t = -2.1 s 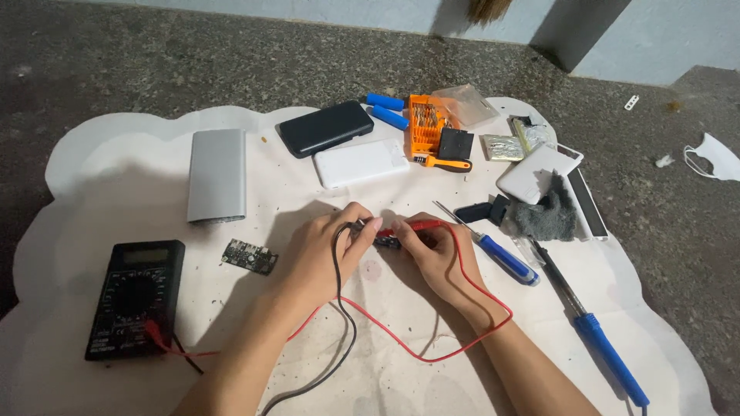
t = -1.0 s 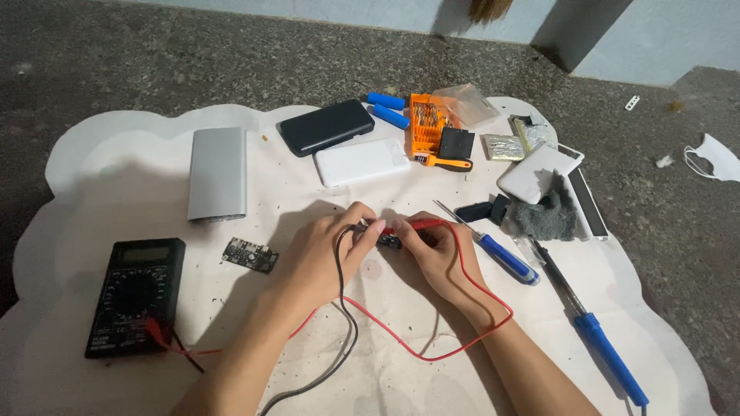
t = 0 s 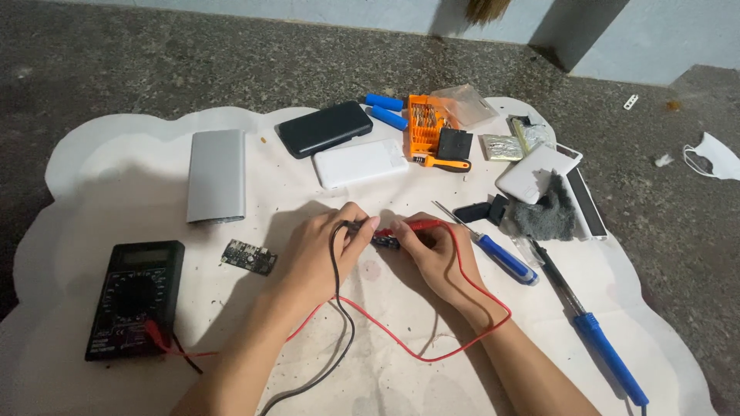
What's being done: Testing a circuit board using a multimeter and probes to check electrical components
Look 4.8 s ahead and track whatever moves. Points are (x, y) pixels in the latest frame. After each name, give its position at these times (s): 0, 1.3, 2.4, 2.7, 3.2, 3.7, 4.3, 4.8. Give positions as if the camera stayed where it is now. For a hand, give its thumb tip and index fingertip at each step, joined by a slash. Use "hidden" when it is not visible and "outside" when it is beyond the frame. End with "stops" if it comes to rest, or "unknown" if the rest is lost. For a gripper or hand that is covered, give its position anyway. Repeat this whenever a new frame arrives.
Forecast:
black multimeter probe: (355, 225) (357, 229) (359, 232) (359, 231) (359, 231) (352, 224) (339, 215) (339, 215)
left hand: (377, 223)/(362, 234) (379, 226)/(368, 230) (377, 231)/(368, 234) (379, 230)/(369, 232) (379, 229)/(368, 236) (373, 221)/(364, 230) (364, 211)/(348, 228) (362, 208)/(345, 228)

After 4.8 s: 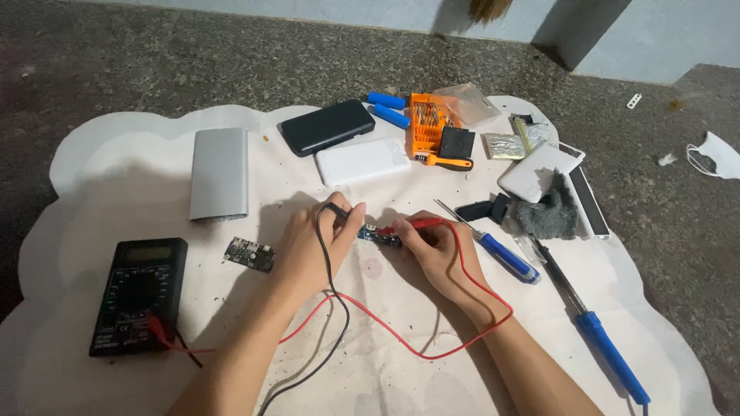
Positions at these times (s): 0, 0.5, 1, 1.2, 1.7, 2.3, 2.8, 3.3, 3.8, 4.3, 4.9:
right hand: (394, 220)/(397, 234) (395, 220)/(396, 235) (396, 219)/(396, 235) (394, 219)/(396, 235) (394, 221)/(398, 235) (394, 220)/(396, 235) (394, 221)/(396, 234) (392, 221)/(398, 239) (401, 223)/(399, 235) (407, 210)/(404, 219) (406, 213)/(404, 223)

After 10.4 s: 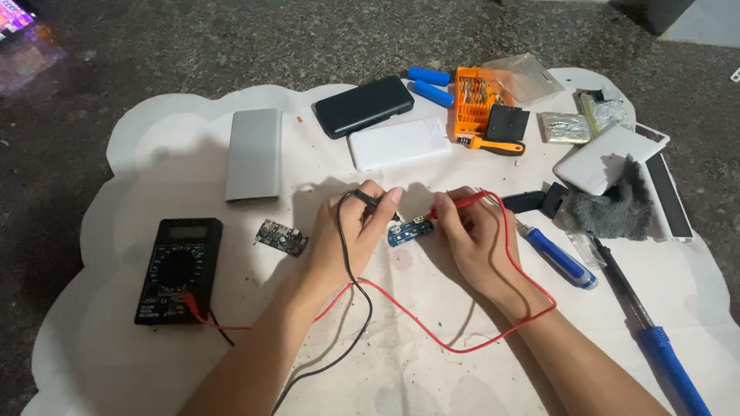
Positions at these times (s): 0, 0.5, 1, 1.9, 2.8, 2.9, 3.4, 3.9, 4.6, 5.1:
red multimeter probe: (457, 205) (448, 208) (447, 209) (450, 211) (446, 215) (446, 216) (448, 215) (460, 220) (457, 218) (447, 221)
right hand: (434, 196)/(437, 213) (423, 206)/(431, 222) (426, 206)/(432, 222) (431, 202)/(432, 213) (424, 207)/(432, 229) (427, 209)/(433, 228) (427, 212)/(433, 229) (438, 210)/(435, 225) (434, 211)/(433, 226) (428, 213)/(428, 224)

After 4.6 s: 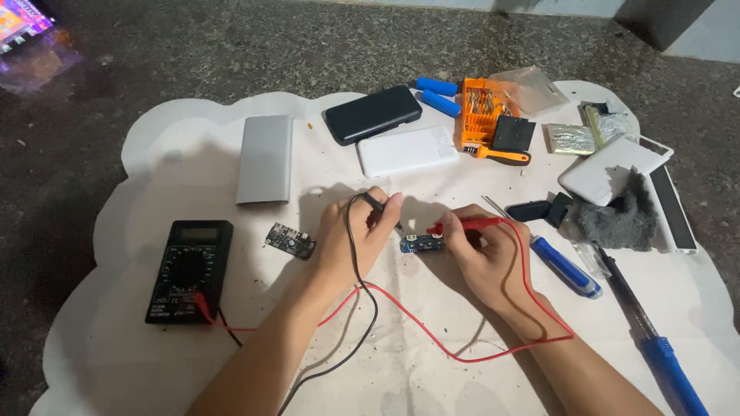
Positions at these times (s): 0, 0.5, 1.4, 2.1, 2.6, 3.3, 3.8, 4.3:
black multimeter probe: (379, 207) (380, 208) (382, 209) (382, 208) (383, 209) (381, 210) (396, 220) (399, 225)
red multimeter probe: (464, 225) (454, 228) (454, 229) (452, 229) (450, 228) (475, 208) stops
left hand: (403, 198)/(386, 220) (406, 200)/(388, 225) (406, 197)/(388, 223) (405, 202)/(387, 225) (408, 203)/(387, 225) (390, 188)/(396, 221) (409, 199)/(407, 229) (413, 207)/(407, 232)
right hand: (441, 218)/(440, 232) (436, 220)/(435, 231) (432, 223)/(430, 232) (430, 221)/(433, 238) (429, 219)/(431, 235) (452, 196)/(448, 230) (464, 202)/(462, 231) (458, 199)/(455, 226)

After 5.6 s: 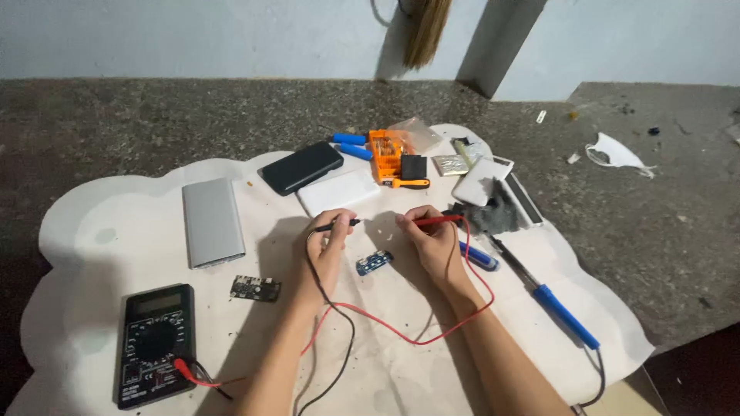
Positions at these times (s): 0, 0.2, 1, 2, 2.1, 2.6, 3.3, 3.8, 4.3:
black multimeter probe: (335, 225) (341, 223) (352, 235) (344, 235) (336, 233) (325, 232) stops
red multimeter probe: (432, 220) (432, 219) (423, 228) (480, 203) (462, 189) (434, 202) (431, 210) (432, 208) (438, 201)
left hand: (347, 215)/(355, 215) (348, 215)/(357, 217) (362, 226)/(365, 240) (352, 227)/(361, 243) (343, 221)/(351, 244) (330, 221)/(341, 238) (329, 221)/(339, 244) (327, 222)/(337, 244) (329, 220)/(338, 238)
right hand: (400, 219)/(403, 222) (397, 218)/(402, 223) (387, 232)/(392, 233) (471, 186)/(445, 190) (466, 191)/(446, 185) (433, 204)/(428, 193) (430, 211)/(422, 196) (424, 204)/(416, 194) (424, 192)/(421, 198)

